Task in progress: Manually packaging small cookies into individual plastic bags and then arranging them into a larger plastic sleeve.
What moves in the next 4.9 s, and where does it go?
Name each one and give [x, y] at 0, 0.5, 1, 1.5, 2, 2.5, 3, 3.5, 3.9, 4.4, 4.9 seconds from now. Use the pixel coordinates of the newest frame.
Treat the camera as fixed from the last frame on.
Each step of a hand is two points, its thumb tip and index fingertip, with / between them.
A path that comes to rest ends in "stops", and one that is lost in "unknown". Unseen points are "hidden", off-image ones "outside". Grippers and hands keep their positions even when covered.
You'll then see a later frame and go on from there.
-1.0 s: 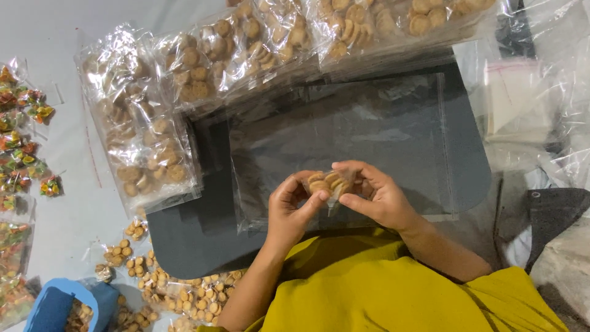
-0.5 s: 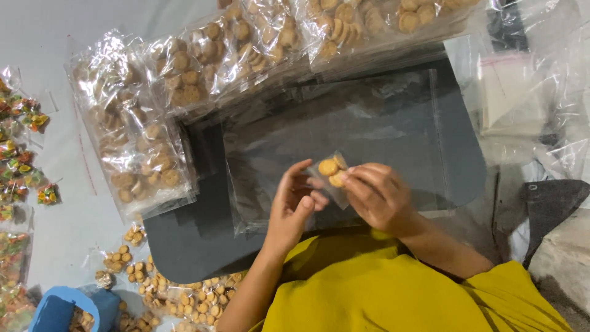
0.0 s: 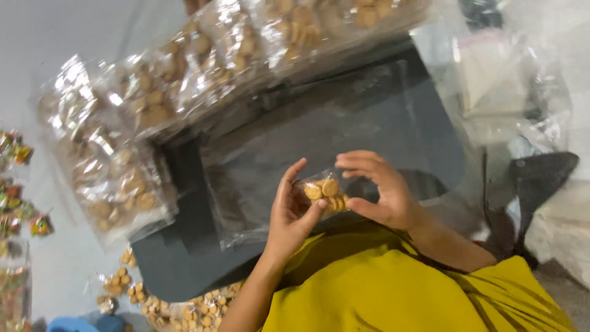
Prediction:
small clear packet of cookies: [324, 194] [418, 142] [425, 145] [378, 146] [270, 166] [237, 163] [215, 157] [218, 141] [209, 140] stops
large clear plastic sleeve: [313, 149] [313, 149] [326, 162] [313, 165] [310, 171] [306, 180] [304, 182] [318, 166] [321, 167] [301, 156] [301, 156]
left hand: [325, 203]/[302, 162] [366, 184]/[361, 169] [359, 189]/[363, 189] [356, 194]/[357, 191] [349, 199]/[352, 198] [360, 228]/[363, 217] [361, 227]/[362, 218] [311, 199]/[293, 175] [273, 204]/[240, 176] [257, 204]/[226, 180] [147, 310]/[146, 310]
right hand: [345, 204]/[341, 162] [427, 140]/[433, 116] [430, 145]/[434, 122] [403, 159]/[390, 150] [300, 183]/[277, 173] [278, 192]/[253, 176] [251, 191]/[221, 164] [255, 183]/[230, 152] [276, 181]/[244, 157] unknown

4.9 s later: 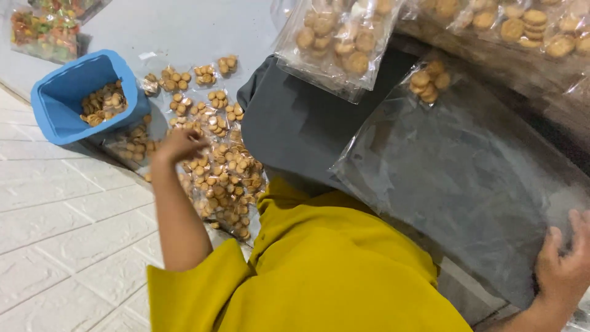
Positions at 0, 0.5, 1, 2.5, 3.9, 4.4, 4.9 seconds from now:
small clear packet of cookies: hidden hidden hidden [420, 185] [533, 254] [524, 243] [432, 165]
large clear plastic sleeve: [466, 180] [466, 180] [466, 180] [466, 180] [476, 211] [484, 216] [488, 214]
left hand: [210, 142]/[205, 140] [231, 144]/[221, 139] [216, 158]/[221, 139] [401, 180]/[412, 171] [497, 262]/[499, 261] [499, 264]/[501, 264] [509, 265]/[509, 260]
right hand: [554, 230]/[575, 216] [553, 234]/[572, 219] [549, 236]/[570, 222] [562, 284]/outside [545, 281]/outside [527, 275]/[524, 255] [444, 205]/[434, 180]

